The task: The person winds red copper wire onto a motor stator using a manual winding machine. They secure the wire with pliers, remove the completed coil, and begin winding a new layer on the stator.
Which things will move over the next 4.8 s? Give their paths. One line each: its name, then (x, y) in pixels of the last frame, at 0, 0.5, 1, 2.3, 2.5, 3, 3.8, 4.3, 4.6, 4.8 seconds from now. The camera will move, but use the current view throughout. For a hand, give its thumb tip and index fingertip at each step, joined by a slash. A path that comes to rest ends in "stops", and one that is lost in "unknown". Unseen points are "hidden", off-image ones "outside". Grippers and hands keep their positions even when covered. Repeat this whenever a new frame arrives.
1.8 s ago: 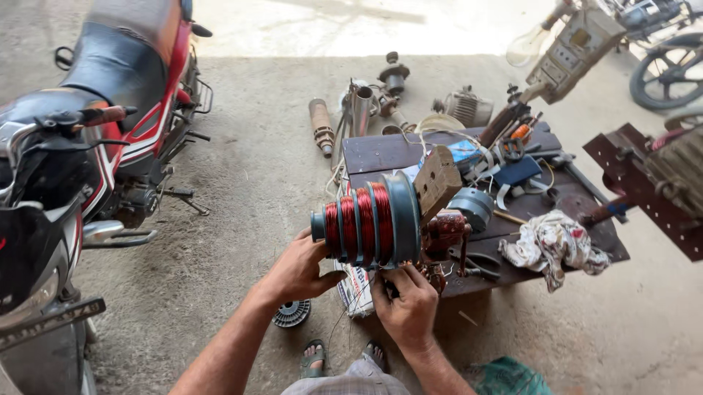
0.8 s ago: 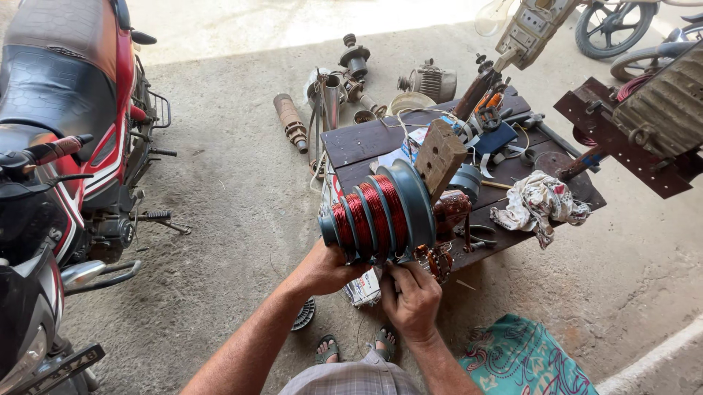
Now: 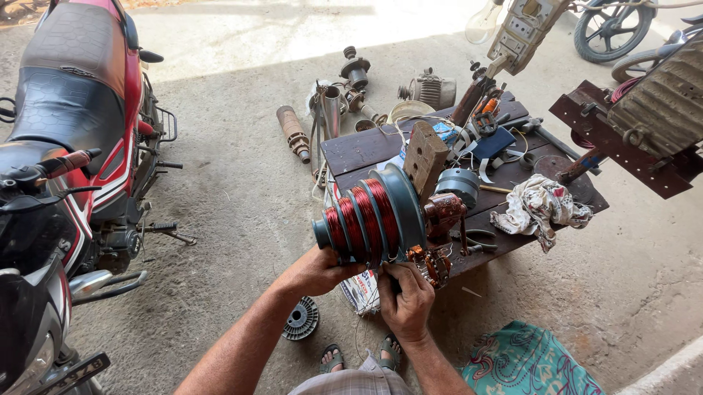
left hand: (366, 267)/(372, 254) (373, 267)/(375, 254) (375, 266)/(373, 251) (372, 266)/(373, 253) (373, 267)/(374, 251) (371, 265)/(373, 252) (369, 265)/(372, 256) (364, 266)/(361, 252) (363, 265)/(353, 243) (369, 262)/(354, 237)
right hand: (383, 270)/(385, 268) (379, 272)/(380, 271) (374, 284)/(374, 269) (381, 269)/(380, 271) (382, 269)/(379, 271) (387, 272)/(382, 275) (379, 265)/(380, 262) (476, 265)/(478, 267) (469, 241)/(472, 228) (462, 238)/(467, 225)

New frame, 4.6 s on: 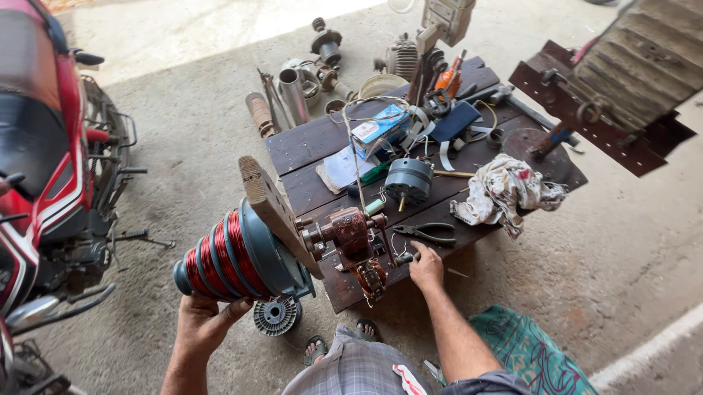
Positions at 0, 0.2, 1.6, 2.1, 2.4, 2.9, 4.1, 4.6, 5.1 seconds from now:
stepped blue winding former with red copper coils: (242, 258) (239, 258) (242, 255) (242, 255) (242, 255) (248, 252) (248, 251) (244, 253) (253, 249)
short white tie wire: (398, 246) (398, 246) (332, 335) (293, 343) (326, 300) (312, 284) hidden hidden hidden
left hand: (247, 303)/(239, 277) (249, 302)/(235, 273) (253, 379)/(253, 353) (203, 359)/(201, 352) (179, 328)/(178, 305) (205, 312)/(224, 294) (221, 312)/(232, 291) (216, 312)/(228, 290) (224, 309)/(235, 296)
right hand: (403, 247)/(409, 231) (397, 243)/(404, 228) (293, 349)/(292, 350) (220, 385)/(223, 380) (262, 343)/(264, 341) (233, 320)/(242, 321) (227, 316)/(231, 314) (238, 316)/(242, 315) (246, 315)/(248, 314)

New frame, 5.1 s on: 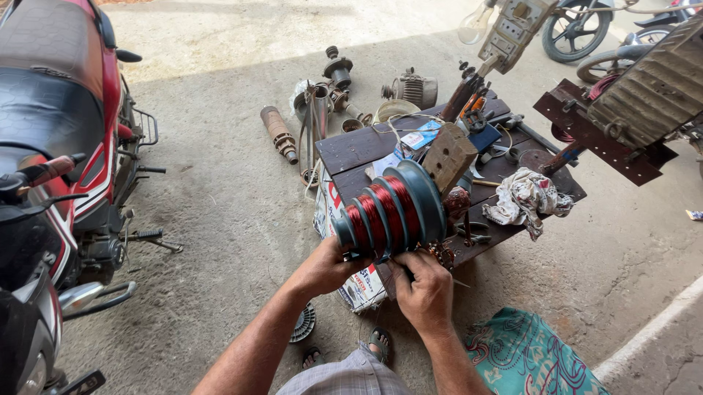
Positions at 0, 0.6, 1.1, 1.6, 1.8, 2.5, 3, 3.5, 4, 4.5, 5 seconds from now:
right hand: (395, 264)/(397, 262) (387, 266)/(392, 264) (384, 268)/(388, 257) (387, 269)/(392, 262) (379, 273)/(388, 264) (380, 266)/(382, 263) (379, 266)/(383, 264) (383, 267)/(390, 265) (379, 270)/(381, 266) (394, 273)/(389, 253) (387, 263)/(382, 263)

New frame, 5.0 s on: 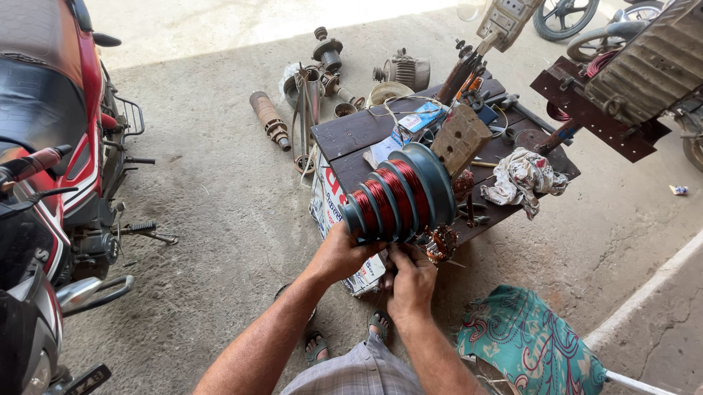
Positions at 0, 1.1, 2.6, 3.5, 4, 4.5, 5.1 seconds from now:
stepped blue winding former with red copper coils: (400, 197) (396, 200) (382, 208) (397, 199) stops
short white tie wire: hidden hidden hidden hidden (402, 248) (378, 241) (377, 236)
left hand: (384, 246)/(385, 228) (383, 243)/(383, 227) (377, 230)/(366, 216) (366, 237)/(374, 240) (362, 236)/(370, 228) (364, 237)/(371, 235) (359, 234)/(365, 233)
right hand: (395, 247)/(390, 247) (396, 254)/(391, 264) (454, 205)/(448, 192) (519, 229)/(518, 227) (412, 257)/(415, 255) (381, 249)/(385, 245) (380, 245)/(382, 241)

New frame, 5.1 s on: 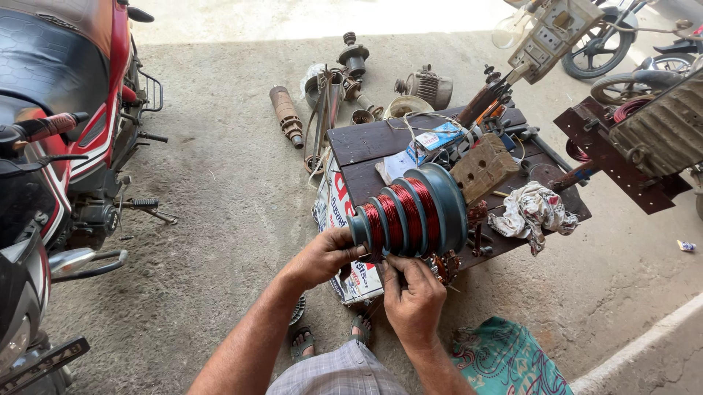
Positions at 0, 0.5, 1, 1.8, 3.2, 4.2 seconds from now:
left hand: (365, 249)/(372, 249) (374, 258)/(379, 248) (374, 260)/(380, 252) (374, 261)/(381, 251) (371, 258)/(378, 253) (366, 257)/(374, 243)
right hand: (386, 264)/(389, 260) (381, 269)/(384, 269) (372, 276)/(376, 275) (387, 277)/(382, 259) (385, 270)/(389, 256) (426, 293)/(422, 293)

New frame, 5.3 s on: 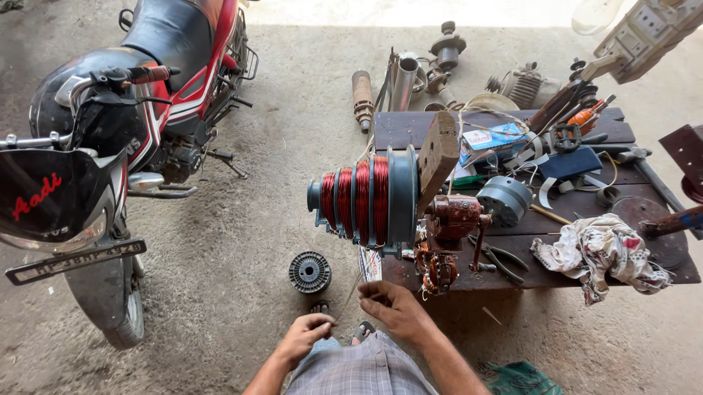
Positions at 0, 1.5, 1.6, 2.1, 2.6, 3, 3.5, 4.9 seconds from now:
stepped blue winding former with red copper coils: (365, 200) (348, 191) (343, 184) (349, 172) (344, 166) (342, 170) (344, 168) (350, 201)
loose strand of copper wire: (347, 301) (311, 182) (308, 179) (311, 175) (314, 172) (302, 154) (291, 180) hidden
left hand: (341, 318)/(347, 317) (309, 187)/(311, 182) (311, 192)/(323, 185) (314, 191)/(330, 188) (311, 184)/(321, 180) (293, 150)/(295, 157) (253, 142)/(249, 150) (319, 200)/(334, 195)
right hand: (362, 303)/(360, 291) (393, 187)/(453, 131) (366, 152)/(426, 97) (398, 121)/(431, 104) (395, 118)/(430, 101) (390, 116)/(426, 102) (393, 122)/(432, 102) (506, 260)/(518, 248)

